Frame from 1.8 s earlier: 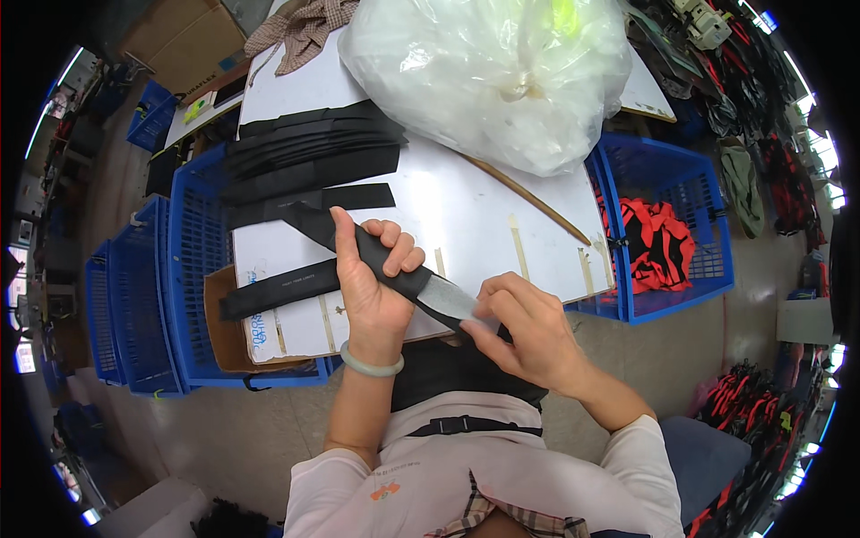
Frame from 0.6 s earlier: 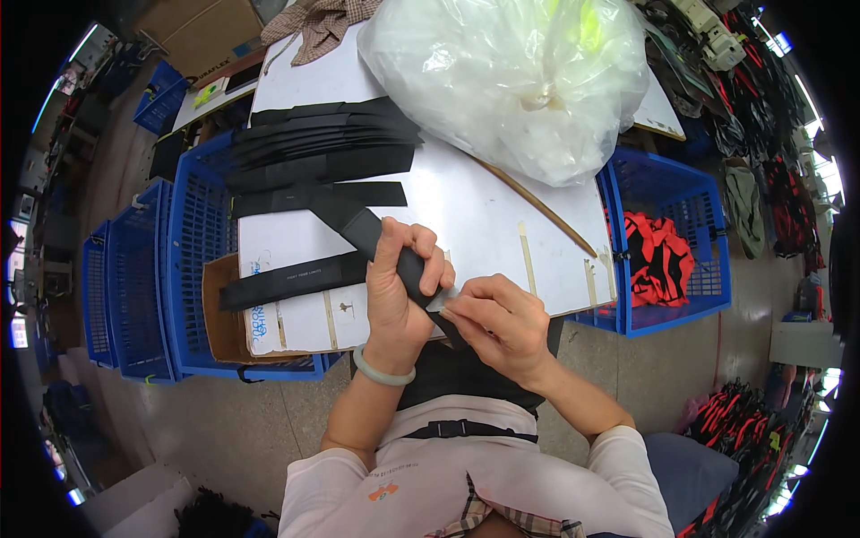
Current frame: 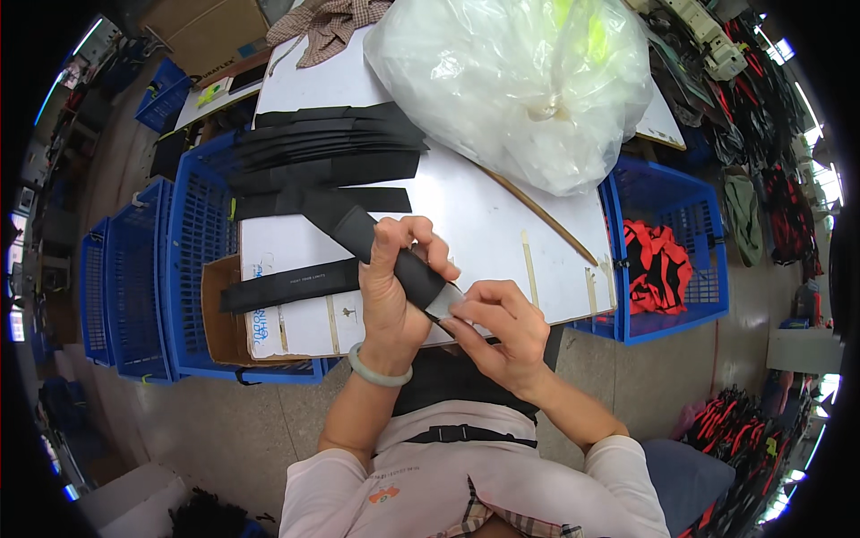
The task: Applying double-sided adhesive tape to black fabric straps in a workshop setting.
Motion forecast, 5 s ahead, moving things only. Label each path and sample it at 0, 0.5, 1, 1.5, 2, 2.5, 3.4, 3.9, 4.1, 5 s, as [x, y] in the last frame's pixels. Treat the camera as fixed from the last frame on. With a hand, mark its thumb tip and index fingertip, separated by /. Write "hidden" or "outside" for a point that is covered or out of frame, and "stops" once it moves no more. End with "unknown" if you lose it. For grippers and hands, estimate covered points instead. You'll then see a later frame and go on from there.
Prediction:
black fabric strap: [390, 258] [396, 259] [393, 252] [391, 238] [444, 253] [476, 303] [472, 307] [477, 306] [476, 305] [490, 305]
left hand: [369, 224]/[405, 244] [358, 212]/[396, 239] [357, 212]/[395, 238] [457, 291]/[485, 288] [445, 260]/[472, 253] [488, 349]/[513, 309] [499, 334]/[524, 307] [510, 331]/[525, 307] [509, 331]/[523, 308] [519, 340]/[533, 305]
right hand: [452, 319]/[462, 304] [435, 322]/[438, 295] [421, 344]/[421, 295] [492, 313]/[498, 269] [531, 290]/[539, 276] [536, 334]/[539, 303] [541, 326]/[542, 308] [543, 326]/[544, 309] [543, 325]/[543, 308] [420, 360]/[409, 339]

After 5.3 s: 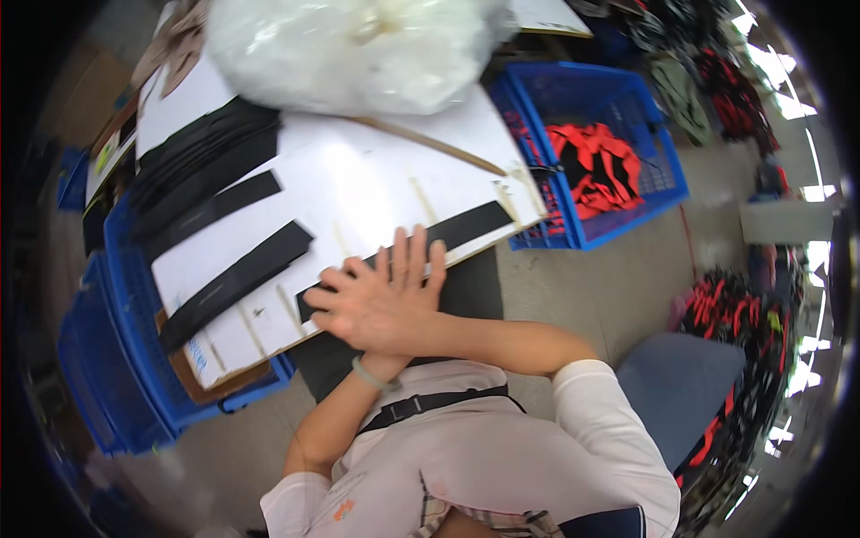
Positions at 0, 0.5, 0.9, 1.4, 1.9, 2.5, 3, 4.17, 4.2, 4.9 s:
black fabric strap: [407, 258] [417, 254] [377, 312] [244, 272] [237, 263] stops
black fabric strap: [210, 211] [210, 211] [210, 211] [218, 209] [207, 254] [270, 220] [284, 206] [335, 224] [342, 223] [317, 223]
translucent white strip: hidden hidden hidden hidden hidden hidden hidden [378, 155] [376, 169] [373, 224]
left hand: [432, 285]/[438, 244] [450, 285]/[451, 243] [386, 317]/[395, 282] [269, 277]/[244, 248] [187, 247]/[203, 212] [249, 196]/[270, 186] [242, 179]/[268, 166] [332, 191]/[351, 211] [345, 189]/[364, 203] [390, 230]/[378, 225]
right hand: [332, 313]/[329, 301] [342, 296]/[325, 279] [426, 184]/[418, 168] [240, 210]/[234, 200] [264, 240]/[280, 239] [333, 240]/[353, 243] [339, 239]/[347, 195] [418, 173]/[410, 160] [421, 200]/[407, 185] [388, 260]/[396, 227]

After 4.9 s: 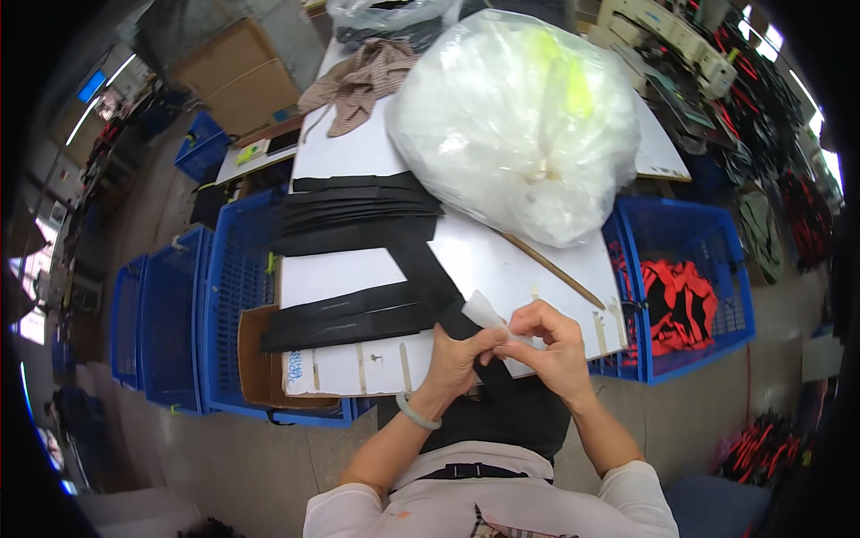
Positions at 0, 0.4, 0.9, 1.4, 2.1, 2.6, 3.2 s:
black fabric strap: [450, 309] [419, 324] [403, 314] [406, 324] [402, 329] [392, 326] [396, 326]
translucent white strip: [492, 323] [477, 360] [466, 342] [476, 329] [446, 355] [451, 349] [436, 350]
left hand: [504, 331]/[495, 324] [478, 394]/[494, 355] [480, 341]/[463, 342] [363, 262]/[399, 287] [355, 278]/[394, 307] [342, 285]/[385, 306] [359, 282]/[397, 305]
right hand: [495, 353]/[509, 330] [499, 373]/[496, 370] [461, 362]/[472, 343] [483, 345]/[496, 339] [461, 364]/[486, 359] [471, 370]/[487, 362] [447, 354]/[444, 340]

